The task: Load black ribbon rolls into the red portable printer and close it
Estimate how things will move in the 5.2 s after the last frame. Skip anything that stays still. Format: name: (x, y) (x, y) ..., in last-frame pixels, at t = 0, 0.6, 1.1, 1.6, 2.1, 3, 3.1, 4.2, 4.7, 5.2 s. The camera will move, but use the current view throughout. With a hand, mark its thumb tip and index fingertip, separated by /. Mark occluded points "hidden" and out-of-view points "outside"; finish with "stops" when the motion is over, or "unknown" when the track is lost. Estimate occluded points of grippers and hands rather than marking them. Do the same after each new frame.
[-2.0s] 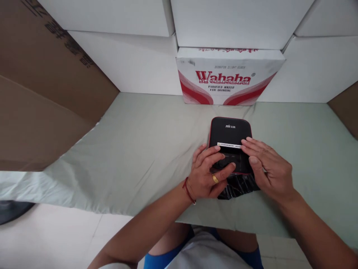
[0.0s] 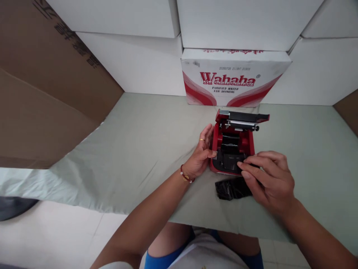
black ribbon roll with white core: (230, 142) (229, 140) (229, 136) (232, 137) (303, 179) (292, 196) stops
black ribbon roll with white core: (234, 188) (234, 188) (234, 188) (234, 188) (234, 188) (279, 187) (257, 161) (228, 140) (229, 150) (229, 150)
left hand: (217, 153)/(212, 124) (218, 152)/(216, 128) (218, 152)/(216, 128) (219, 154)/(217, 129) (218, 153)/(216, 129) (218, 152)/(217, 129) (217, 152)/(217, 129) (231, 181)/(245, 172) (234, 182)/(250, 173) (234, 181)/(246, 174)
right hand: (245, 170)/(238, 168) (235, 137)/(231, 137) (237, 139)/(234, 133) (234, 134)/(231, 132) (303, 177)/(298, 174) (282, 195)/(269, 173) (260, 164)/(254, 148) (235, 137)/(231, 132) (261, 126)/(253, 129) (273, 116)/(258, 110)

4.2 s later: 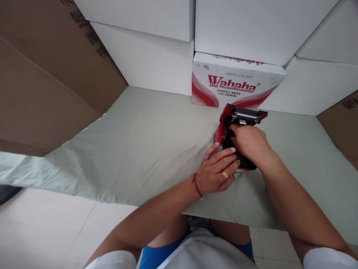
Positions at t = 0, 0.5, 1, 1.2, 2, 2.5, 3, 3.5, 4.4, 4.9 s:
black ribbon roll with white core: (230, 137) (233, 144) (233, 144) (233, 144) (233, 144) (233, 144) (233, 144) (233, 144) (229, 141) (230, 138)
left hand: (230, 175)/(244, 166) (233, 176)/(249, 166) (234, 174)/(245, 168) (235, 173)/(246, 168) (217, 145)/(225, 135) (213, 140)/(219, 135) (216, 146)/(208, 122) (218, 147)/(211, 122) (218, 147)/(217, 126) (218, 148)/(217, 127)
right hand: (235, 136)/(231, 132) (261, 126)/(252, 129) (270, 119)/(257, 114) (271, 137)/(258, 131) (256, 155)/(247, 150) (255, 156)/(245, 151) (253, 169)/(238, 165) (243, 168)/(236, 167) (236, 135)/(231, 137) (234, 140)/(232, 135)

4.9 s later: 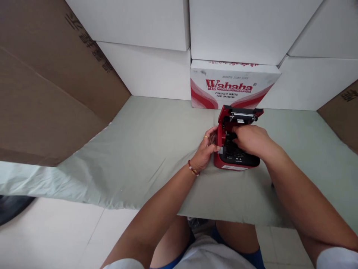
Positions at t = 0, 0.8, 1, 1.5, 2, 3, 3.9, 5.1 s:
black ribbon roll with white core: (289, 180) (289, 180) (289, 180) (285, 179) (261, 154) (234, 140) (232, 139) hidden
black ribbon roll with white core: (231, 137) (286, 164) (260, 181) (262, 187) stops
left hand: (220, 148)/(218, 127) (220, 148)/(218, 128) (219, 147)/(218, 128) (220, 147)/(218, 128) (220, 147)/(218, 129) (221, 147)/(218, 130) (230, 169)/(242, 160) (225, 165)/(236, 159)
right hand: (236, 139)/(233, 135) (287, 161)/(285, 155) (267, 171)/(262, 164) (282, 170)/(281, 166) (272, 180)/(265, 165) (233, 136)/(229, 131) (248, 163)/(238, 160) (253, 153)/(243, 144)

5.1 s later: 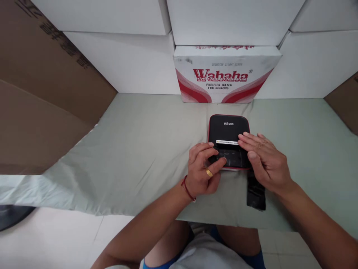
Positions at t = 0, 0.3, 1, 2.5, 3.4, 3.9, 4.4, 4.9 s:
black ribbon roll with white core: hidden hidden hidden (222, 136) (228, 135) (255, 141) hidden hidden
black ribbon roll with white core: (256, 194) (256, 194) (256, 194) (256, 194) (256, 194) (256, 194) (256, 194) (259, 178)
left hand: (216, 168)/(227, 162) (203, 153)/(208, 128) (209, 148)/(198, 117) (211, 149)/(209, 124) stops
right hand: (248, 153)/(236, 144) (247, 152)/(236, 143) (246, 173)/(234, 161) (231, 135)/(227, 135) (230, 134)/(228, 125) (264, 131)/(256, 130) unknown

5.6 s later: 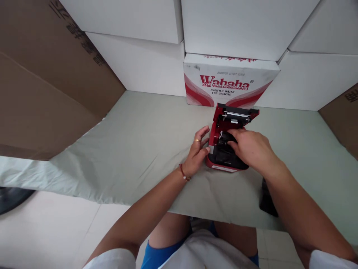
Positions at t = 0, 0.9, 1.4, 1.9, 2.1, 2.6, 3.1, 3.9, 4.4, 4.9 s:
left hand: (210, 148)/(209, 128) (224, 170)/(237, 161) (230, 175)/(239, 166) (232, 174)/(238, 168) (232, 173)/(238, 168) (230, 172)/(238, 168) (209, 146)/(205, 125) (214, 149)/(210, 121) (213, 148)/(212, 125) (210, 143)/(212, 126)
right hand: (231, 141)/(228, 136) (272, 111)/(267, 104) (255, 129)/(247, 121) (249, 151)/(241, 140) (247, 157)/(238, 148) (245, 159)/(238, 147) (243, 172)/(233, 163) (240, 171)/(234, 162) (234, 140)/(228, 139) (232, 138)/(227, 132)

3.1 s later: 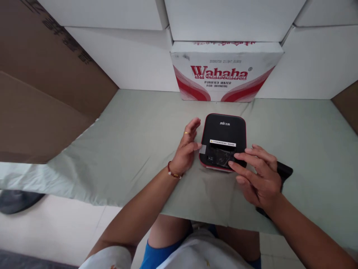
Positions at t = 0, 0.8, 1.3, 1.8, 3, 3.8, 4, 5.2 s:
black ribbon roll with white core: (284, 173) (284, 173) (284, 173) (284, 173) (275, 181) (252, 164) (244, 158) (221, 135)
black ribbon roll with white core: (221, 139) (221, 139) (220, 139) (220, 137) (242, 200) stops
left hand: (202, 146)/(198, 122) (207, 149)/(204, 118) (206, 147)/(206, 121) (203, 142)/(207, 123) (204, 140)/(207, 126) (204, 140)/(207, 126) stops
right hand: (239, 174)/(227, 164) (236, 173)/(228, 163) (231, 138)/(225, 136) (229, 135)/(224, 128) (277, 172)/(274, 164) unknown

